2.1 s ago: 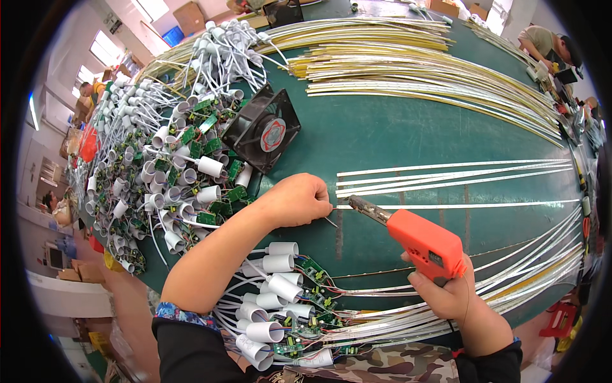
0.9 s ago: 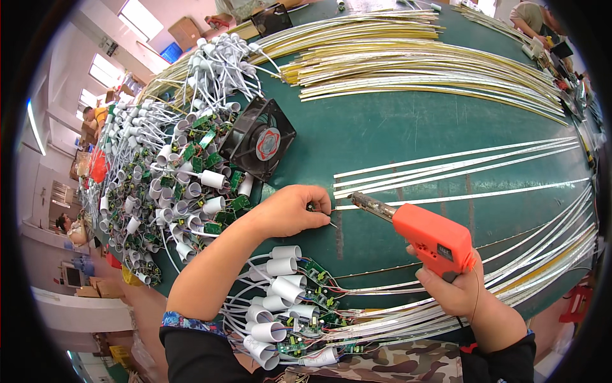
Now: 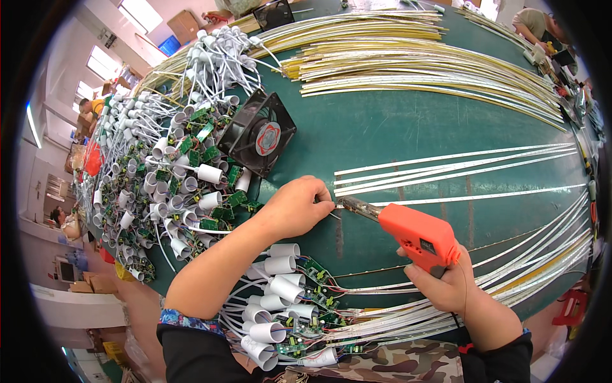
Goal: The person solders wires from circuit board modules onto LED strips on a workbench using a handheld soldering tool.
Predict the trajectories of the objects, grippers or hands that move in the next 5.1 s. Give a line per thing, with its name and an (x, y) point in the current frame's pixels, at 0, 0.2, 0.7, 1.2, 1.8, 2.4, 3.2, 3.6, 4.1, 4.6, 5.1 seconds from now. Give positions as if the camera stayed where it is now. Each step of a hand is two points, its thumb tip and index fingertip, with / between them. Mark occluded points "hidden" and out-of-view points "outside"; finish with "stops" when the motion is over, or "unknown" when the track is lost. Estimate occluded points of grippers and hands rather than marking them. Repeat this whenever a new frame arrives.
orange soldering gun: (416, 233) (414, 233) (413, 235) (418, 232) (421, 234) (433, 228) (437, 224) (430, 230) (422, 237) (413, 240) (408, 242)
left hand: (330, 207)/(322, 204) (330, 207)/(322, 206) (330, 208)/(322, 206) (329, 208)/(322, 206) (326, 213)/(321, 208) (322, 222)/(326, 216) (319, 230)/(321, 224) (322, 219)/(325, 214) (321, 216)/(332, 211) stops
right hand: (409, 271)/(410, 237) (408, 271)/(409, 238) (408, 274)/(409, 241) (411, 272)/(412, 239) (413, 272)/(415, 238) (427, 267)/(425, 226) (431, 261)/(430, 223) unknown

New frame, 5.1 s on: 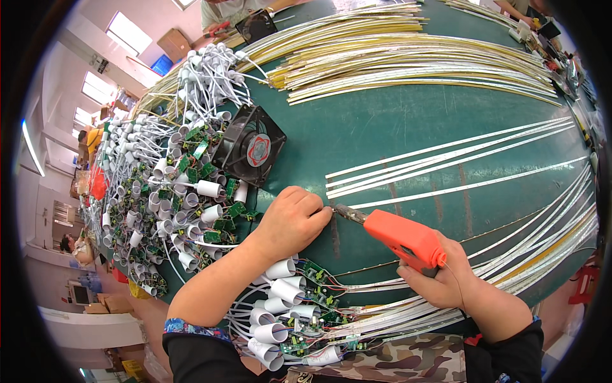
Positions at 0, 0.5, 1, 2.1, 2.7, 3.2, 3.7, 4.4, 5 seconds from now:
orange soldering gun: (402, 237) (421, 227) (433, 224) (499, 198) (487, 201) (484, 201) (486, 197) (447, 249) (447, 192)
circuit board module with white cap: hidden hidden hidden (204, 242) (216, 214) (212, 256) (254, 252) (366, 280) (361, 278)
left hand: (318, 221)/(327, 213) (322, 221)/(327, 213) (320, 220)/(328, 212) (267, 300)/(265, 267) (230, 222)/(221, 220) (195, 206)/(194, 198) (244, 202)/(260, 194) (399, 230)/(402, 237) (387, 247)/(386, 241)
right hand: (403, 274)/(403, 228) (415, 270)/(417, 228) (426, 267)/(425, 228) (478, 252)/(487, 199) (470, 253)/(477, 201) (468, 250)/(472, 200) (461, 251)/(458, 218) (409, 257)/(418, 234) (412, 239)/(416, 222)

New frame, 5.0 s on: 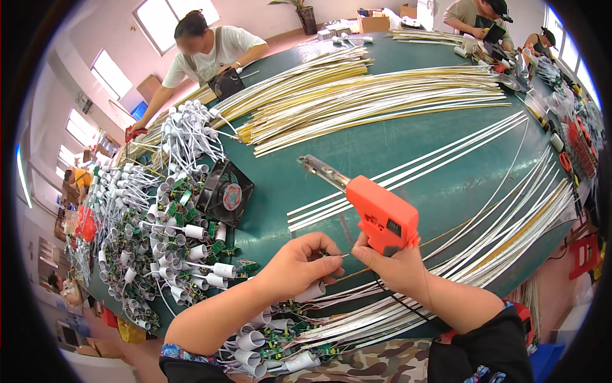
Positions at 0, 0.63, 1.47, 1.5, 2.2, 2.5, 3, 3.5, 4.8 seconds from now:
orange soldering gun: (381, 210) (365, 238) (394, 205) (391, 208) (352, 238) (351, 239) (351, 237) (350, 240) (366, 235)
circuit board module with white cap: (314, 282) (316, 287) (246, 249) (249, 250) (256, 255) (256, 255) (256, 255) (257, 255) hidden
left hand: (338, 261)/(338, 257) (337, 255)/(341, 260) (267, 234)/(262, 237) (274, 234)/(269, 237) (289, 235)/(283, 238) stops
right hand: (356, 252)/(359, 238) (354, 256)/(371, 218) (383, 251)/(380, 210) (381, 253)/(377, 214) (354, 268)/(350, 245) (354, 270)/(350, 244) (353, 269)/(352, 243) (354, 270)/(351, 243) (366, 270)/(364, 243)

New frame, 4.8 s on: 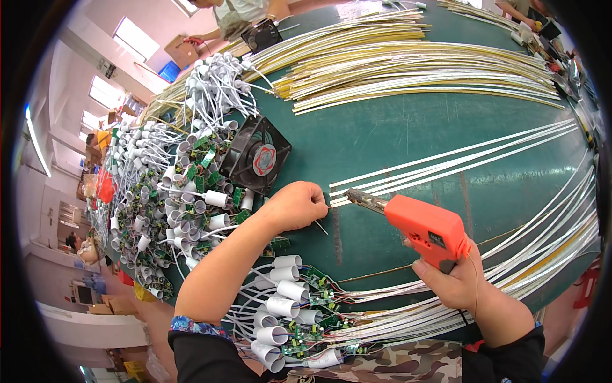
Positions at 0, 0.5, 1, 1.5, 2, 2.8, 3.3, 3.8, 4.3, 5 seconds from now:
orange soldering gun: (423, 225) (421, 225) (419, 225) (411, 223) (400, 224) (413, 222) (418, 223) (422, 221) (412, 222) (400, 226)
circuit board module with white cap: hidden hidden (270, 217) (271, 219) (271, 220) (271, 219) (269, 220) (314, 206) (267, 219) (267, 220)
left hand: (323, 210)/(315, 213) (317, 222)/(316, 217) (322, 204)/(319, 202) (323, 206)/(321, 205) (325, 206)/(320, 206) (324, 206)/(321, 206) (323, 208)/(320, 206) (314, 213)/(319, 201) (323, 206)/(319, 205) (324, 207)/(320, 206)
right hand: (417, 268)/(418, 235) (417, 268)/(418, 231) (414, 267)/(415, 232) (407, 261)/(406, 228) (398, 262)/(398, 228) (408, 263)/(410, 230) (414, 265)/(415, 229) (415, 261)/(419, 227) (408, 262)/(409, 228) (399, 263)/(401, 228)

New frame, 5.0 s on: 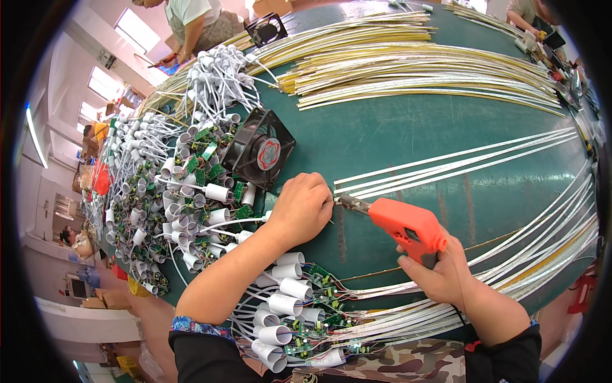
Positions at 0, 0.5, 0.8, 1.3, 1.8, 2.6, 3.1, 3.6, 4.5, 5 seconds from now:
orange soldering gun: (406, 225) (418, 221) (424, 221) (426, 222) (430, 221) (413, 224) (408, 224) (416, 220) (429, 220) (451, 203)
circuit board module with white cap: (269, 215) (269, 214) (269, 215) (268, 215) hidden hidden hidden hidden (295, 214) (295, 214)
circuit board module with white cap: hidden hidden hidden hidden hidden (248, 236) (248, 236) (248, 236) (292, 243) (328, 248)
left hand: (327, 204)/(323, 203) (328, 203)/(324, 202) (327, 203)/(323, 202) (326, 204)/(322, 203) (317, 224)/(326, 216) (322, 212)/(335, 205) (323, 211)/(334, 204) unknown
right hand: (404, 262)/(406, 227) (412, 261)/(415, 226) (416, 262)/(421, 229) (420, 263)/(423, 227) (421, 262)/(425, 226) (410, 264)/(412, 226) (406, 262)/(407, 224) (412, 260)/(415, 224) (421, 261)/(426, 226) (437, 246)/(432, 216)

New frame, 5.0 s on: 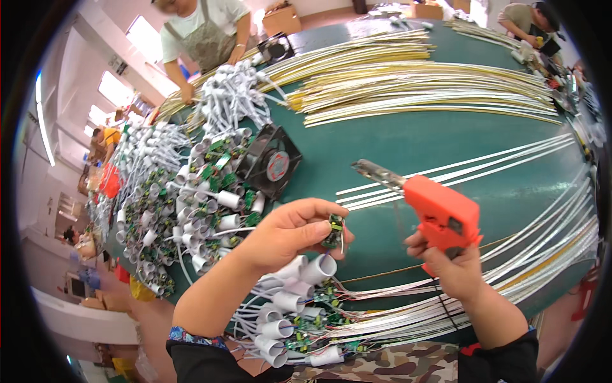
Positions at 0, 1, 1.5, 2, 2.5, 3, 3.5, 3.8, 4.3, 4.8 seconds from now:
orange soldering gun: (439, 210) (450, 210) (441, 205) (436, 205) (439, 208) (440, 208) (462, 207) (456, 208) (450, 211) (429, 213)
circuit board module with white cap: (299, 221) (299, 221) (299, 221) (299, 221) (299, 221) (299, 221) (299, 221) (299, 221) (304, 245) (301, 246)
white LED strip: (459, 179) (459, 179) (459, 179) (459, 179) (459, 179) (459, 179) (459, 179) (459, 179) (461, 193) (462, 193)
circuit board module with white cap: (327, 249) (357, 285) (359, 274) (366, 279) (367, 279) (369, 278) (264, 248) (277, 228) (290, 237) (319, 208)
left hand: (327, 226)/(344, 213) (394, 260)/(392, 264) (389, 244)/(385, 244) (393, 244)/(390, 247) (395, 246)/(392, 251) (397, 245)/(394, 251) (309, 209)/(304, 211) (315, 203)/(309, 201) (330, 233)/(326, 233) (329, 212)/(319, 214)
right hand: (427, 249)/(422, 222) (412, 253)/(416, 236) (411, 248)/(415, 226) (409, 246)/(415, 226) (410, 253)/(415, 229) (411, 251)/(417, 232) (426, 251)/(429, 236) (423, 253)/(425, 232) (419, 256)/(422, 231) (418, 255)/(416, 218)

